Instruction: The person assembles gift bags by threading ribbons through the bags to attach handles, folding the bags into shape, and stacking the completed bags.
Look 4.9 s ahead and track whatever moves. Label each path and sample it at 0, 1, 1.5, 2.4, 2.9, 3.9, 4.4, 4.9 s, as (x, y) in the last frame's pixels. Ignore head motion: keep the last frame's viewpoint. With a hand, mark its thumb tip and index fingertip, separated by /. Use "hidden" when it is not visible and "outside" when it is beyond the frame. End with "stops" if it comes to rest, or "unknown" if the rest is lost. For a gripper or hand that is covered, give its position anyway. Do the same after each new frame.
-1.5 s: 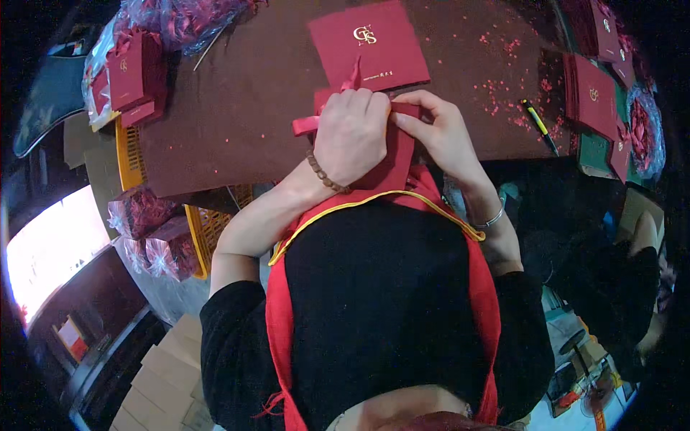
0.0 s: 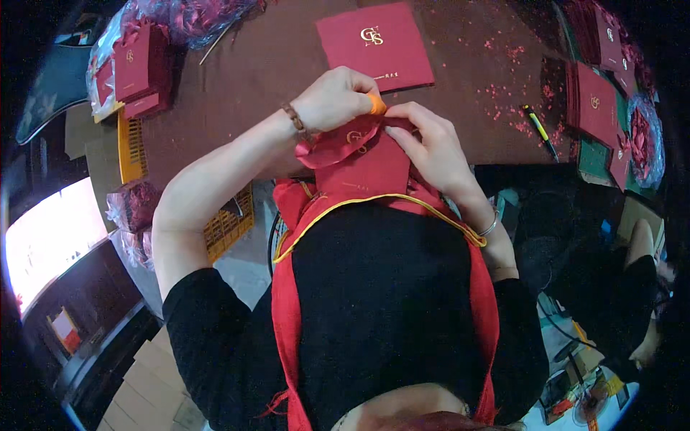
red paper gift bag with gold logo: (362, 153) (362, 151) (359, 139) (339, 103) (354, 133) (365, 129) (382, 119) (383, 104)
pink-red satin ribbon: (334, 154) (345, 160) (370, 110) (331, 56) (336, 97) (353, 75) (369, 60) (378, 43)
pink-red satin ribbon: hidden hidden hidden hidden hidden hidden outside (263, 36)
left hand: (376, 106)/(375, 111) (375, 68)/(375, 77) outside (302, 50)/(303, 51) (306, 93)/(306, 90) (316, 44)/(316, 43) outside (277, 71)/(275, 64)
right hand: (393, 129)/(391, 114) (390, 134)/(390, 111) (400, 130)/(407, 101) (401, 91)/(400, 86) (396, 108)/(405, 105) (367, 103)/(368, 91) (385, 85)/(391, 81) (384, 69)/(386, 61)

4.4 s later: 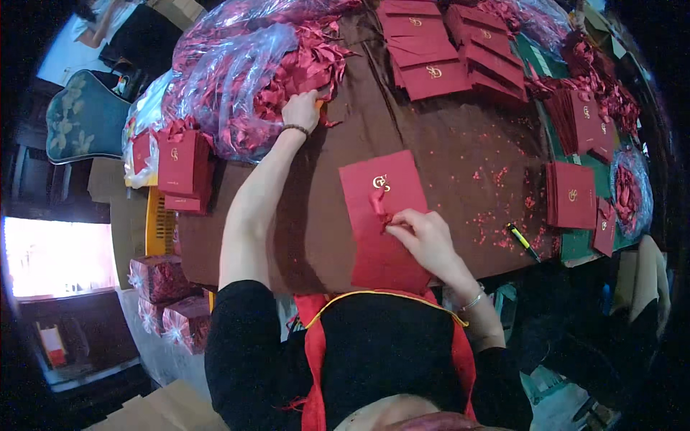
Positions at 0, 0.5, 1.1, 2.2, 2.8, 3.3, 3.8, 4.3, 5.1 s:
red paper gift bag with gold logo: (388, 256) (390, 242) (389, 245) (389, 254) (388, 256) (386, 259) (389, 264) (387, 267) (377, 269)
pink-red satin ribbon: (379, 207) (387, 188) (387, 189) (382, 196) (382, 197) (381, 199) (383, 202) (382, 204) (388, 216)
pink-red satin ribbon: (327, 112) (294, 169) (287, 177) (315, 202) (319, 200) (317, 202) (326, 198) (328, 199) (335, 259)
left hand: (320, 102)/(315, 99) (305, 203)/(304, 197) (338, 193)/(339, 182) (367, 231)/(365, 226) (372, 227)/(368, 221) (369, 229)/(365, 224) (377, 234)/(375, 233) (377, 237)/(375, 233) (368, 234)/(370, 234)
right hand: (391, 230)/(396, 224) (391, 212)/(393, 204) (396, 211)/(394, 205) (388, 230)/(391, 214) (386, 231)/(385, 212) (384, 233)/(383, 217) (391, 234)/(388, 219) (389, 236)/(386, 221) (382, 250)/(382, 240)

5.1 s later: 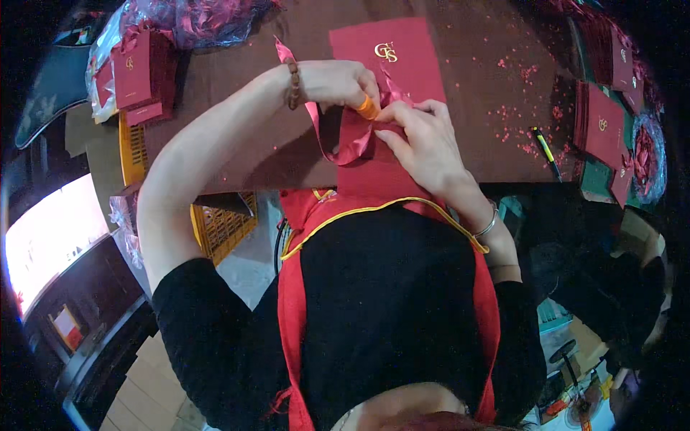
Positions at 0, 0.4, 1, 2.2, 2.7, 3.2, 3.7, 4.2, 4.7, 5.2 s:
red paper gift bag with gold logo: (377, 157) (378, 159) (393, 152) (389, 155) (393, 163) (392, 165) (406, 177) (397, 163) (355, 151) (359, 177)
pink-red satin ribbon: (392, 91) (399, 88) (417, 90) (404, 97) (401, 92) (400, 94) (408, 99) (399, 93) (381, 78) (390, 103)
pink-red satin ribbon: (323, 145) (327, 132) (336, 109) (382, 101) (323, 125) (328, 126) (334, 126) (327, 125) (318, 139) (311, 152)
left hand: (366, 114)/(368, 115) (380, 92)/(378, 95) (310, 41)/(291, 40) (381, 105)/(395, 87) (394, 133)/(394, 124) (399, 126)/(392, 118) (407, 140)/(406, 138) (399, 139)/(398, 133) (378, 107)/(371, 106) (378, 134)/(381, 135)
right hand: (384, 133)/(385, 120) (382, 134)/(383, 121) (417, 136)/(427, 114) (425, 138)/(424, 129) (420, 135)/(418, 121) (418, 137)/(415, 120) (422, 146)/(420, 133) (415, 134)/(414, 120) (393, 130)/(391, 113) (395, 154)/(390, 137)

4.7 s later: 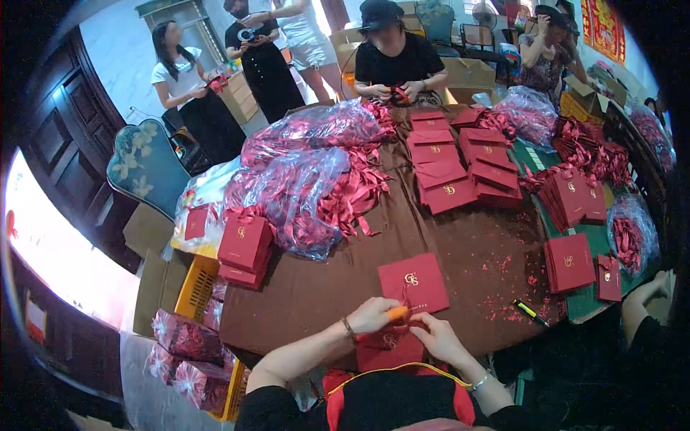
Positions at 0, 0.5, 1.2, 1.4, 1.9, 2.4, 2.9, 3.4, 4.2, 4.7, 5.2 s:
red paper gift bag with gold logo: (388, 345) (390, 360) (396, 357) (391, 359) (394, 353) (390, 355) (389, 358) (380, 359) (386, 342) (244, 247) (241, 251)
pink-red satin ribbon: (406, 297) (411, 312) (417, 308) (420, 316) (421, 317) (417, 319) (410, 328) (388, 301) (410, 299) (237, 203) hidden
pink-red satin ribbon: (364, 336) (357, 345) (386, 342) (376, 357) (386, 370) (378, 370) (377, 366) (379, 343) (408, 316) hidden hidden
left hand: (404, 316)/(400, 317) (403, 334)/(406, 336) (408, 325)/(405, 331) (411, 297)/(410, 304) (383, 305)/(385, 308) (400, 314)/(406, 314) (410, 319)/(406, 325) (390, 283)/(390, 284) (375, 343)/(380, 306) (232, 227)/(237, 203) (248, 240)/(246, 230)
right hand: (413, 329)/(413, 320) (414, 343)/(411, 334) (417, 341)/(418, 329) (416, 345)/(416, 334) (423, 342)/(423, 333) (419, 344)/(420, 332) (415, 347)/(413, 336) (402, 364)/(403, 335) (417, 330)/(425, 317) (416, 324)/(416, 318) (444, 296)/(443, 292)

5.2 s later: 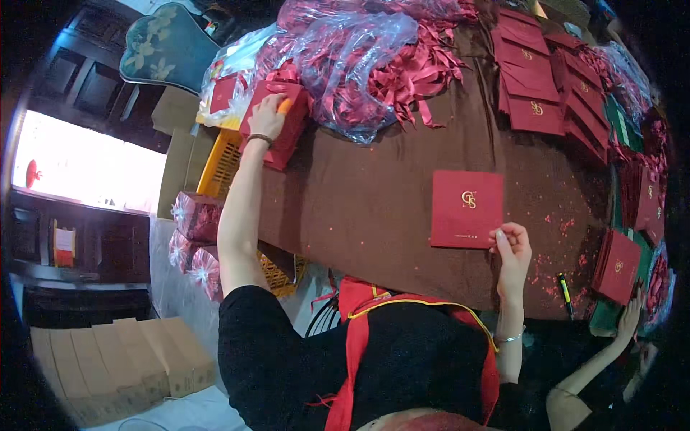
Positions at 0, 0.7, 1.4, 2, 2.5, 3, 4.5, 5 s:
red paper gift bag with gold logo: (467, 209) (464, 211) (449, 270) (452, 276) (450, 278) (451, 281) (446, 284) (440, 286)
pink-red satin ribbon: hidden (436, 125) (433, 209) (436, 205) (436, 207) (441, 208) (448, 205) (416, 251)
left hand: (284, 106)/(283, 94) (422, 121)/(434, 109) (410, 227)/(415, 226) (441, 246)/(441, 240) (441, 246)/(441, 240) (441, 254)/(446, 252) (442, 254)/(445, 245) (439, 248)/(435, 250)
right hand: (501, 232)/(502, 226) (462, 198)/(471, 169) (452, 246)/(463, 229) (457, 254)/(458, 240) (457, 253)/(456, 239) (455, 258)/(452, 244) (452, 259)/(452, 245) (444, 265)/(450, 256)

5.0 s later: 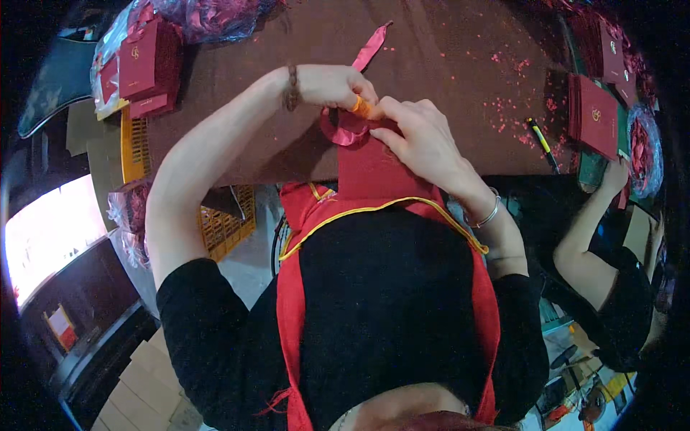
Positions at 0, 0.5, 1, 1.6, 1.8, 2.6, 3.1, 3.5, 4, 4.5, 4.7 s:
pink-red satin ribbon: (339, 129) (345, 120) (340, 86) (375, 108) (378, 111) (328, 109) (327, 109) (326, 107) (326, 109) (330, 105) (327, 110)
left hand: (365, 116)/(362, 121) (379, 92)/(378, 95) (357, 28)/(348, 17) (364, 112)/(386, 103) (362, 116)/(385, 106) (395, 133)/(396, 121) (388, 128)/(391, 115) (392, 129)/(399, 118) (392, 132)/(400, 117) (395, 131)/(402, 119) (393, 135)/(400, 124)
right hand: (377, 132)/(380, 119) (380, 134)/(383, 118) (376, 134)/(373, 113) (404, 137)/(409, 117) (415, 144)/(422, 128) (414, 134)/(411, 120) (415, 136)/(412, 121) (414, 133)/(410, 119) (414, 136)/(409, 121) (416, 136)/(410, 127) (415, 138)/(413, 129)

